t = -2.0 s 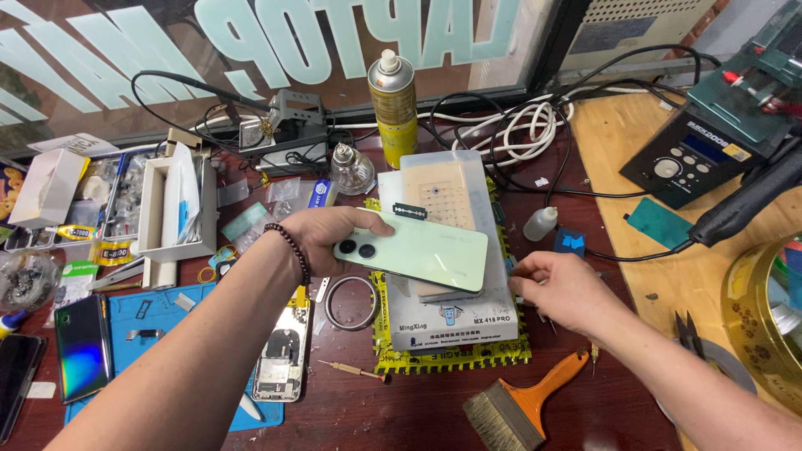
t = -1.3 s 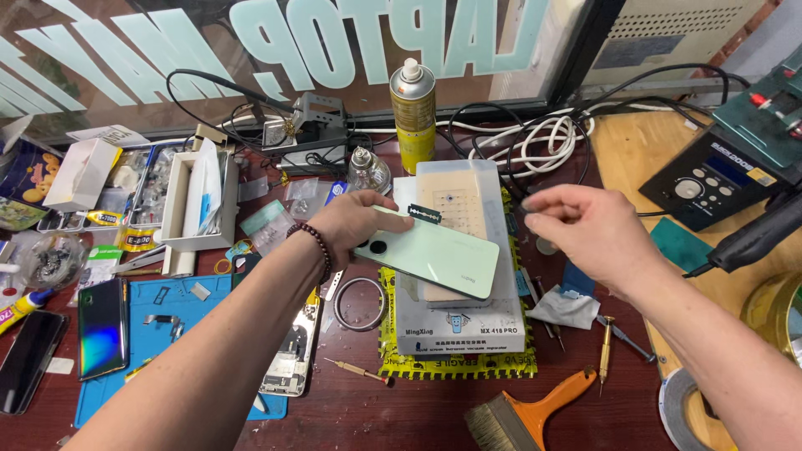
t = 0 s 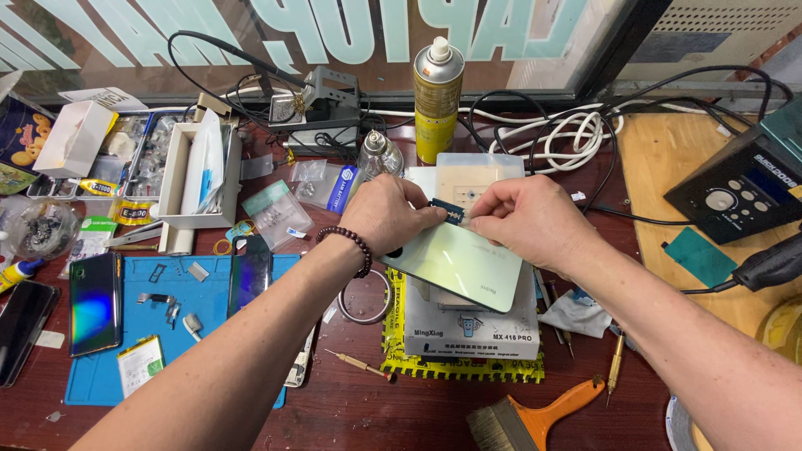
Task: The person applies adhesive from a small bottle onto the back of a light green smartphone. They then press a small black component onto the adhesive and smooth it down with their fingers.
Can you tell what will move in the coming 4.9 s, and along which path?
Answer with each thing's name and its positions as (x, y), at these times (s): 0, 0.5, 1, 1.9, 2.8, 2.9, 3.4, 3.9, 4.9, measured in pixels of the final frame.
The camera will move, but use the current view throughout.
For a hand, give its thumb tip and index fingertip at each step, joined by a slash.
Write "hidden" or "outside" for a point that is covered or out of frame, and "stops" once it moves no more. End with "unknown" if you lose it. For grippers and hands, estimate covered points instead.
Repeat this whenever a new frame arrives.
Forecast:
right hand: (474, 229)/(477, 224) (474, 229)/(476, 226) (476, 228)/(479, 224) (463, 213)/(468, 207) (474, 226)/(474, 218) (474, 225)/(473, 217) (473, 226)/(474, 217) (473, 227)/(473, 219) (484, 206)/(476, 197)

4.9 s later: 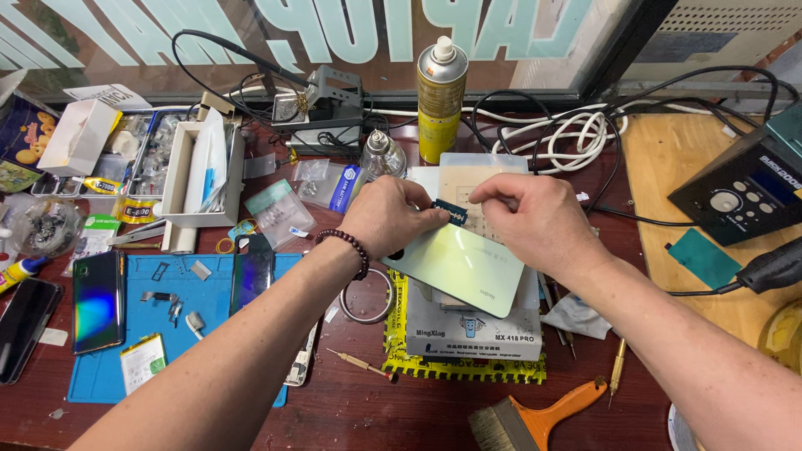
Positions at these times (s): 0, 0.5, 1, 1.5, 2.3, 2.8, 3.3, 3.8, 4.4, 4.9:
right hand: (486, 206)/(478, 197) (463, 212)/(470, 210) (487, 220)/(485, 206) (480, 228)/(478, 221) (481, 228)/(479, 220) (478, 227)/(478, 219) (477, 228)/(477, 219) (480, 224)/(476, 208) (458, 218)/(466, 218) (486, 213)/(483, 192)

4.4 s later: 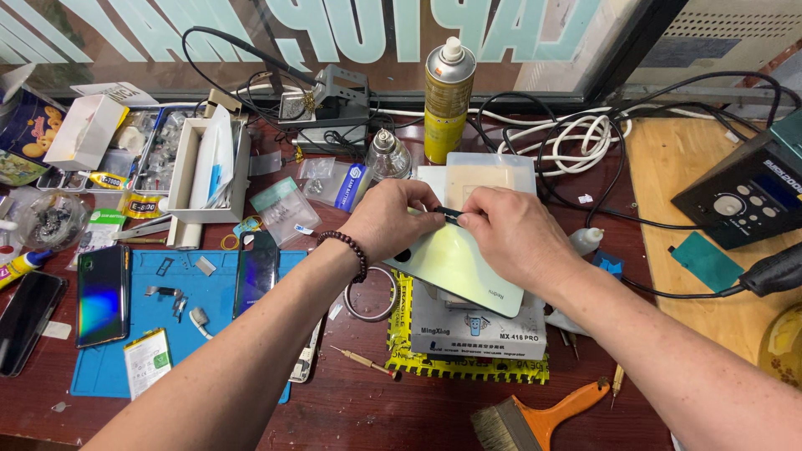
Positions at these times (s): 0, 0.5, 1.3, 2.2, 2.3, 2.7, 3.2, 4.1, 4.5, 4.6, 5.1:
black razor blade: (450, 215) (455, 214) (454, 212) (453, 214) (453, 214) (451, 216) (454, 216) (449, 222) (490, 217) (487, 230) (481, 243)
left hand: (440, 223)/(433, 216) (440, 221)/(433, 217) (437, 219)/(431, 214) (438, 220)/(432, 219) (438, 221)/(432, 218) (438, 225)/(430, 221) (439, 225)/(430, 219) (437, 233)/(428, 231) (437, 237)/(425, 232) stops
right hand: (463, 217)/(471, 218) (492, 213)/(488, 192) (488, 224)/(485, 214) (491, 216)/(490, 205) (497, 207)/(497, 198) (478, 190)/(479, 183) (483, 175)/(480, 159) (456, 222)/(461, 216) (496, 223)/(499, 213) (495, 235)/(497, 226) (484, 251)/(486, 245)

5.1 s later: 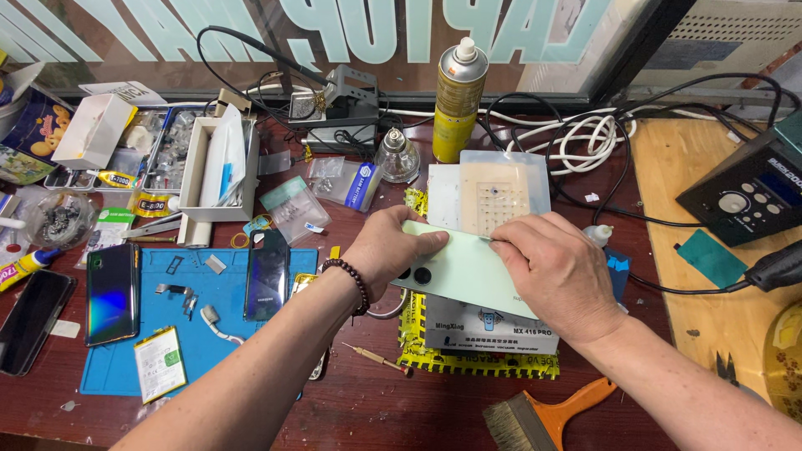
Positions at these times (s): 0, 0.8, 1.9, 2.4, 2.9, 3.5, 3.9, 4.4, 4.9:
black razor blade: (494, 239) (499, 230) (496, 234) (484, 230) (485, 227) (477, 228) (477, 224) stops
right hand: (497, 246)/(499, 241) (506, 237)/(510, 231) (500, 243)/(505, 239) (491, 237)/(495, 230) (493, 236)/(497, 228) (485, 234)/(491, 231) (482, 231)/(490, 230) stops

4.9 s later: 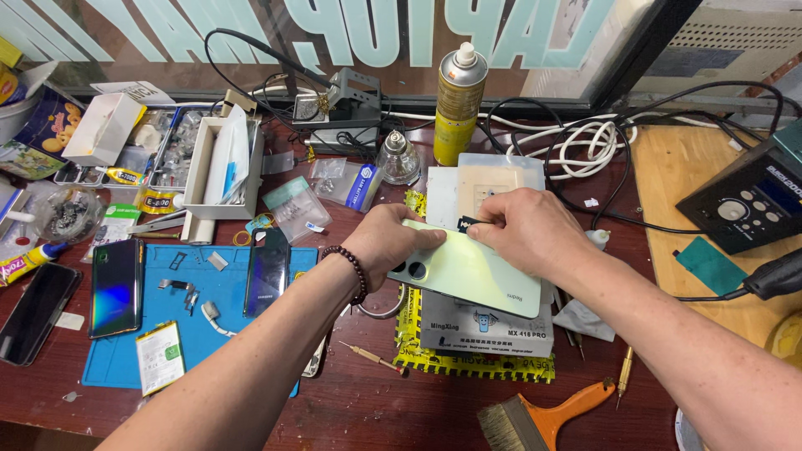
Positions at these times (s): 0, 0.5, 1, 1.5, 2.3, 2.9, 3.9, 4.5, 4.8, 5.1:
translucent plastic sheet: (500, 179) (500, 179) (500, 179) (500, 179) (500, 179) (500, 179) (500, 179) (500, 179) (507, 203) (508, 201)
right hand: (474, 234)/(490, 233) (480, 236)/(485, 232) (495, 226)/(486, 222) (485, 232)/(487, 225) (482, 234)/(484, 228) (481, 233)/(487, 233) (490, 237)/(491, 230) (517, 203)/(539, 180) (510, 210)/(520, 205) (517, 200)/(529, 196)

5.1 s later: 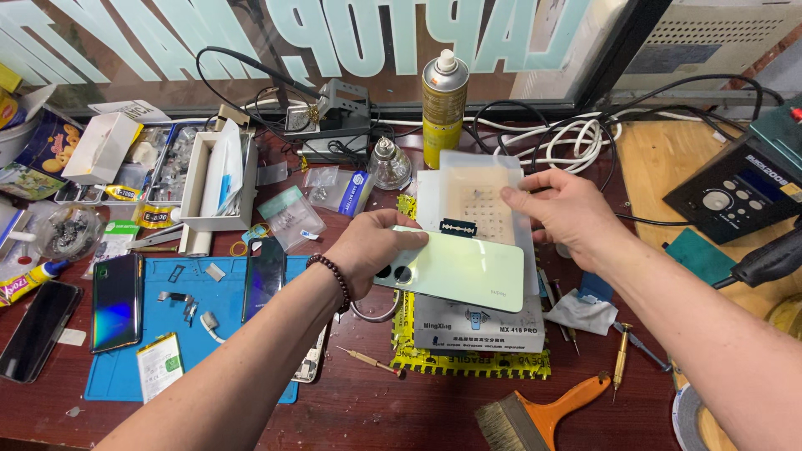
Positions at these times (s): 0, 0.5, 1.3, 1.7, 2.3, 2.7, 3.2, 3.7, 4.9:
translucent plastic sheet: (482, 198) (473, 182) stops
left hand: (426, 239)/(421, 236) (420, 238)/(411, 233) (435, 235)/(414, 240) (437, 232)/(435, 227) (444, 238)/(451, 219) (445, 230)/(444, 227) (445, 233)/(442, 229) (441, 241)/(436, 245) (447, 253)/(434, 248)
right hand: (505, 200)/(517, 195) (487, 205)/(489, 193) (492, 224)/(490, 216) (474, 224)/(473, 214) (473, 227)/(473, 218) (474, 226)/(476, 218) (503, 209)/(502, 196) (474, 195)/(474, 184) (461, 238)/(469, 231)

